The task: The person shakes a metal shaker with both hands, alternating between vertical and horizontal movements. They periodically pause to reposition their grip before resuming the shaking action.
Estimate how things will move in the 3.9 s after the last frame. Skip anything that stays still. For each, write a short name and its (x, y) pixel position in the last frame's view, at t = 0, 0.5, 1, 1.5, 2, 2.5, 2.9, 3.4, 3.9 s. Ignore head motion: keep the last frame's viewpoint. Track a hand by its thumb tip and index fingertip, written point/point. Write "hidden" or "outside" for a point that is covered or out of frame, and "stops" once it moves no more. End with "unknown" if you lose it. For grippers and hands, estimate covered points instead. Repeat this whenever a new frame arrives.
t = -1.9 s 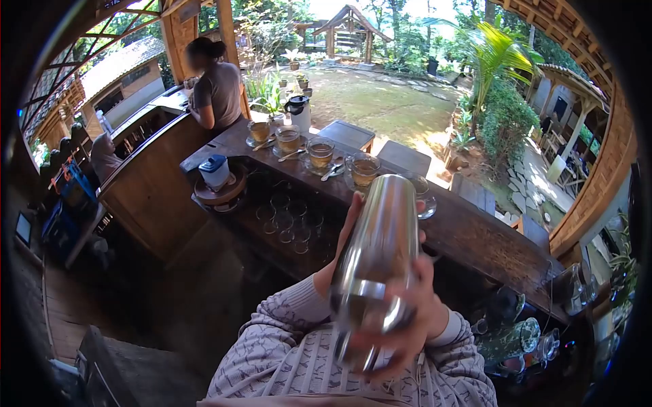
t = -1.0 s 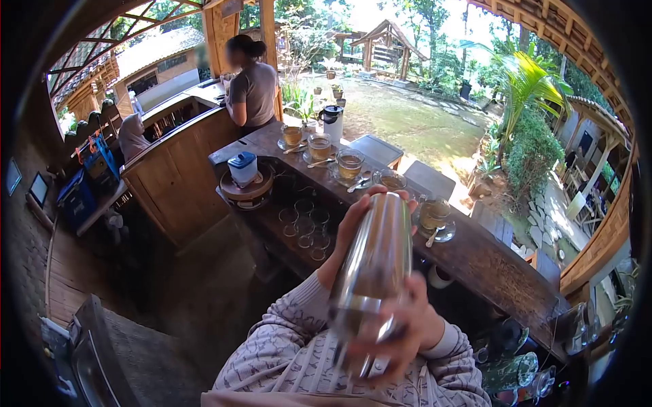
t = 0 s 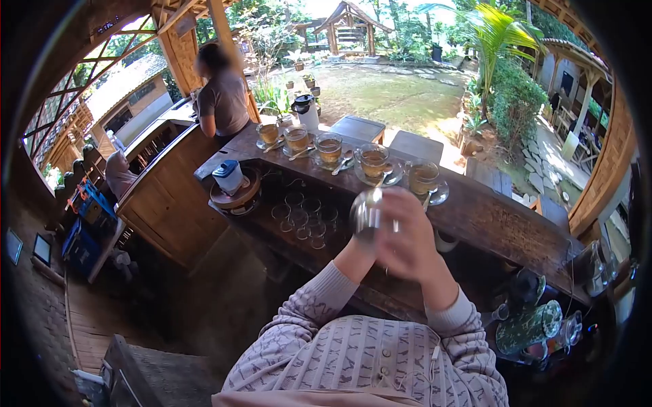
stainless steel cocktail shaker: (373, 216) (374, 209) (381, 211) (455, 231) (517, 264) (572, 367) hidden hidden hidden
left hand: (376, 203)/(390, 196) (364, 201)/(380, 193) (370, 198)/(391, 187) (424, 190)/(440, 192) (497, 210)/(515, 215) (603, 252)/(617, 261) unknown
right hand: (371, 255)/(370, 232) (370, 224)/(379, 200) (367, 244)/(373, 224) (453, 258)/(485, 231) (496, 296)/(535, 301) (519, 403)/outside unknown

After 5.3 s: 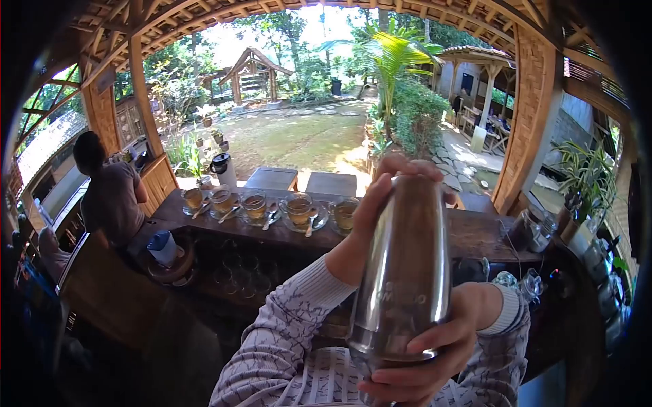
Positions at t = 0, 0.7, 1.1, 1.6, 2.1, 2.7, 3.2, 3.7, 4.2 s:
stainless steel cocktail shaker: (405, 280) (267, 230) (244, 247) (243, 263) (251, 262) (270, 277) (300, 285) (338, 297) (457, 279)
left hand: (381, 167)/(409, 165) (278, 196)/(294, 193) (237, 216)/(261, 207) (244, 235)/(260, 228) (251, 256)/(264, 245) (262, 246)/(276, 243) (280, 243)/(300, 236) (292, 226)/(331, 215) (400, 206)/(422, 190)
right hand: (379, 353)/(378, 381) (253, 262)/(241, 251) (239, 302)/(225, 292) (238, 301)/(226, 291) (243, 297)/(238, 281) (269, 316)/(256, 307) (313, 339)/(302, 332) (348, 354)/(368, 373) (461, 277)/(479, 254)

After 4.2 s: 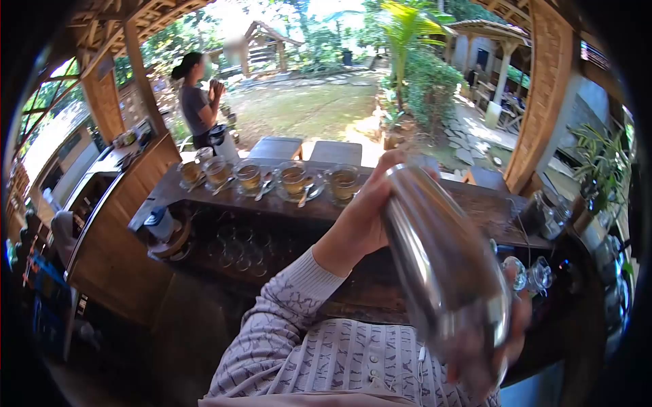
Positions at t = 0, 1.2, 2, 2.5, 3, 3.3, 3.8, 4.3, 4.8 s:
stainless steel cocktail shaker: (448, 270) (563, 209) (603, 264) (581, 215) (494, 205) (441, 290) (324, 276) (253, 262) (249, 242)
left hand: (379, 172)/(411, 154) (527, 176)/(533, 189) (582, 168)/(597, 185) (554, 169)/(578, 179) (464, 188)/(492, 186) (406, 187)/(479, 188) (277, 188)/(351, 167) (241, 194)/(284, 184) (244, 199)/(269, 191)
right hand: (455, 266)/(480, 240) (556, 218)/(606, 216) (589, 272)/(622, 247) (573, 230)/(609, 227) (497, 226)/(516, 208) (402, 354)/(407, 385) (321, 352)/(320, 381) (255, 325)/(242, 334) (245, 284)/(232, 278)

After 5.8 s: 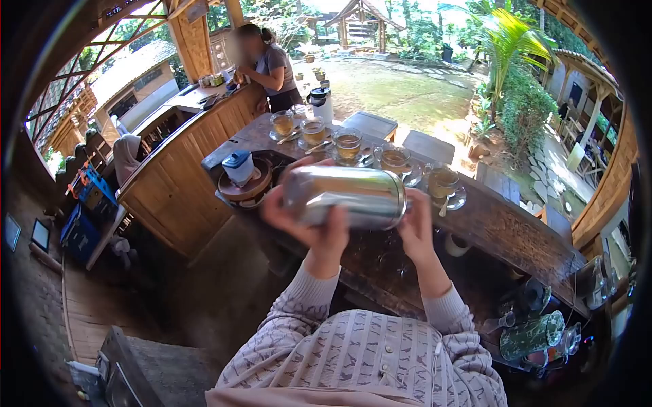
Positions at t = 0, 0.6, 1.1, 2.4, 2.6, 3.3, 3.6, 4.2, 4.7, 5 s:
stainless steel cocktail shaker: (344, 197) (353, 221) (373, 260) (375, 196) (360, 286) (400, 190) (503, 251) (581, 236) hidden hidden
left hand: (342, 207)/(276, 181) (384, 242)/(319, 193) (407, 310)/(346, 271) (404, 208)/(338, 169) (396, 341)/(283, 333) (431, 219)/(395, 175) (513, 304)/(522, 292) (589, 285)/(603, 227) unknown
right hand: (396, 223)/(417, 186) (376, 247)/(371, 190) (396, 251)/(391, 182) (403, 225)/(401, 177) (390, 261)/(394, 177) (418, 224)/(413, 190) (506, 225)/(506, 184) (563, 269)/(560, 246) (607, 300)/(614, 262) unknown

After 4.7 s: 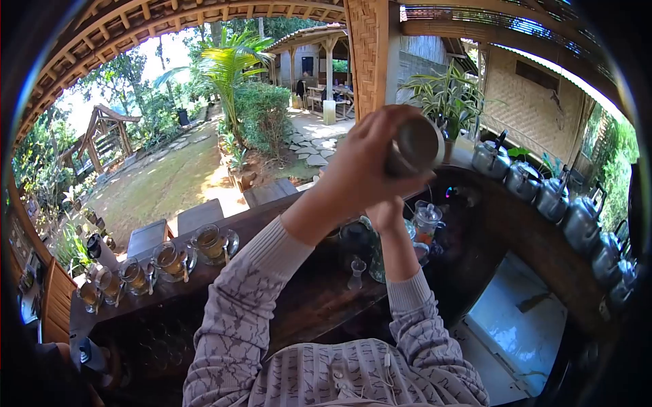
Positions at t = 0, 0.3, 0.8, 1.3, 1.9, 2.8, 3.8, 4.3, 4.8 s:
stainless steel cocktail shaker: (410, 144) (427, 168) (432, 161) (402, 155) (303, 210) (170, 324) (152, 375) (162, 375) (189, 405)
left hand: (425, 182)/(416, 116) (481, 212)/(508, 174) (471, 191)/(485, 152) (436, 175)/(445, 141) (344, 231)/(336, 199) (200, 325)/(142, 348) (219, 390)/outside (228, 390)/outside outside
right hand: (391, 178)/(373, 152) (416, 171)/(396, 137) (428, 182)/(402, 141) (455, 182)/(425, 132) (322, 216)/(275, 151) (187, 307)/(159, 281) (159, 340)/(119, 309) (171, 340)/(126, 305) (192, 364)/(133, 335)

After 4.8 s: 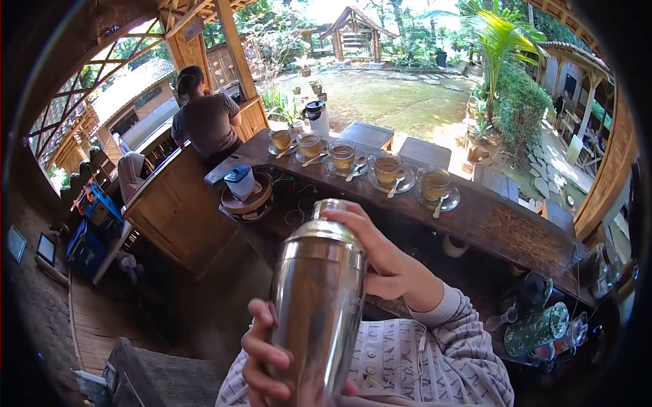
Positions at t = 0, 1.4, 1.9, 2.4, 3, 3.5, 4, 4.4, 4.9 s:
stainless steel cocktail shaker: (318, 310) (360, 287) (370, 248) (382, 243) (392, 229) (418, 230) (402, 222) (381, 230) (427, 206)
left hand: (358, 387)/(277, 399) (397, 367)/(302, 384) (398, 299)/(350, 292) (404, 284)/(376, 254) (417, 246)/(390, 203) (383, 212)/(409, 207) (361, 200)/(408, 203) (367, 198)/(402, 200) (398, 202)/(422, 199)
right hand: (355, 277)/(328, 212) (383, 257)/(373, 193) (394, 230)/(376, 194) (406, 224)/(388, 199) (394, 243)/(390, 223) (409, 239)/(418, 216) (384, 230)/(388, 205) (367, 238)/(367, 215) (416, 215)/(431, 200)

